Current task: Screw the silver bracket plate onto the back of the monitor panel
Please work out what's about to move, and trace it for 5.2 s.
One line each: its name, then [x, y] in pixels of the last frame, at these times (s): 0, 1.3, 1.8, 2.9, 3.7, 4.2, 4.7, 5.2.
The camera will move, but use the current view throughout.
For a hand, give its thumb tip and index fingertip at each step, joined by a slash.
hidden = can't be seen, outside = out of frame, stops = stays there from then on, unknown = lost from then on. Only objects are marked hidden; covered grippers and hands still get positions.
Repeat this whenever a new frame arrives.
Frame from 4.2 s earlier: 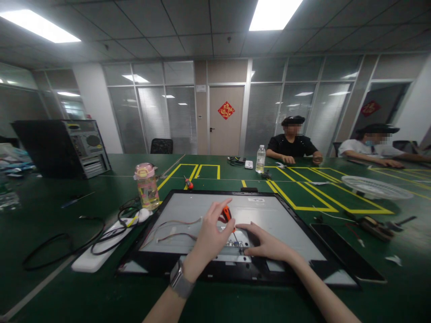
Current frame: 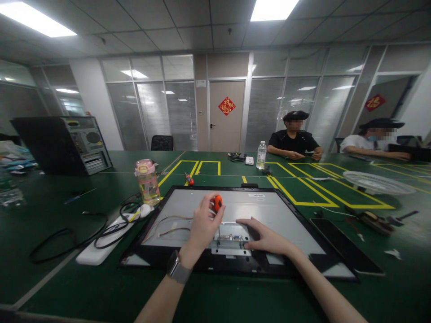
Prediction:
orange and black screwdriver: [218, 212] [216, 215] [214, 217] [215, 217] [216, 217] [213, 213] [211, 212] [175, 216]
left hand: [222, 207]/[219, 196] [217, 201]/[222, 196] [214, 200]/[220, 196] [213, 200]/[220, 192] [217, 204]/[223, 197] [215, 203]/[220, 196] [213, 201]/[213, 195] [172, 218]/[170, 221]

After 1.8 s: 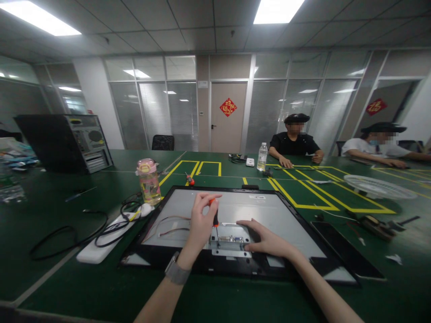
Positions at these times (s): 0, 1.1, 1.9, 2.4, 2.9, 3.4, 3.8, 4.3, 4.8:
orange and black screwdriver: [215, 217] [216, 217] [218, 217] [214, 213] [212, 213] [176, 215] [172, 223] [167, 233] [167, 233]
silver bracket plate: [231, 240] [231, 240] [231, 240] [231, 240] [231, 240] [231, 240] [231, 240] [231, 239] [231, 227]
left hand: [216, 200]/[221, 197] [214, 200]/[222, 193] [219, 204]/[224, 198] [216, 204]/[221, 196] [214, 202]/[215, 195] [172, 217]/[171, 221] [201, 232]/[207, 216] [212, 247]/[217, 225] [214, 231]/[220, 213]
right hand: [246, 250]/[238, 223] [246, 249]/[238, 223] [247, 250]/[238, 223] [246, 250]/[238, 223] [246, 250]/[238, 223] [246, 250]/[238, 223] [248, 251]/[239, 221] [248, 249]/[240, 224] [245, 234]/[240, 213]

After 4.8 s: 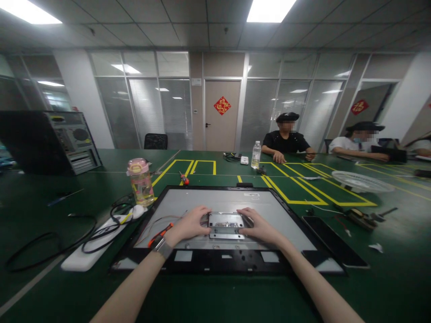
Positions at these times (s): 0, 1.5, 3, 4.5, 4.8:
orange and black screwdriver: [160, 236] [160, 236] hidden [257, 215] [255, 217]
silver bracket plate: [226, 225] [225, 238] [224, 238] [228, 239] [228, 239]
left hand: [209, 230]/[215, 212] [209, 246]/[216, 222] [184, 213]/[180, 217] [208, 221]/[214, 220] [207, 223]/[214, 223]
right hand: [240, 232]/[235, 211] [243, 247]/[237, 224] [242, 245]/[231, 231] [266, 201]/[262, 198] [261, 205]/[258, 200]

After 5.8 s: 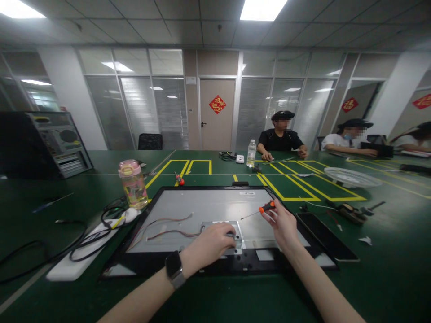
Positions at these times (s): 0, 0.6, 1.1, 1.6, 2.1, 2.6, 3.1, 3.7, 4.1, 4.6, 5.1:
orange and black screwdriver: [263, 209] [263, 208] [264, 208] [264, 208] [263, 208] [263, 209] [255, 213] [252, 214] [250, 216] [247, 218] [238, 214]
left hand: [232, 246]/[235, 249] [230, 227]/[230, 230] [229, 233]/[231, 236] [234, 245]/[233, 251] [233, 245]/[232, 249] [232, 245]/[232, 250] [230, 241]/[230, 247] [213, 222]/[216, 225] [211, 221]/[215, 224] [211, 219]/[214, 222] [203, 220]/[208, 219]
right hand: [272, 198]/[271, 203] [274, 198]/[272, 203] [273, 197]/[273, 203] [274, 197]/[272, 204] [273, 197]/[272, 204] [273, 196]/[272, 204] [261, 205]/[266, 208] [255, 207]/[261, 193] [252, 209]/[257, 196] [248, 216]/[251, 200] [234, 212]/[234, 199]

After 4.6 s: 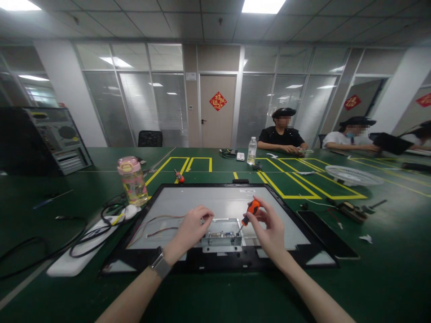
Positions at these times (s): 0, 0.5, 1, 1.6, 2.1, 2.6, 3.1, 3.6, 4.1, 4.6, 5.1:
orange and black screwdriver: [248, 216] [239, 212] [244, 216] stops
left hand: [211, 217]/[215, 219] [203, 218]/[208, 217] [198, 227]/[211, 220] stops
right hand: [249, 214]/[252, 198] [234, 210]/[234, 197] [247, 205]/[244, 196] [253, 203]/[245, 193] [251, 204]/[246, 196] [253, 204]/[246, 198] [253, 205]/[248, 201] [255, 203]/[247, 197] stops

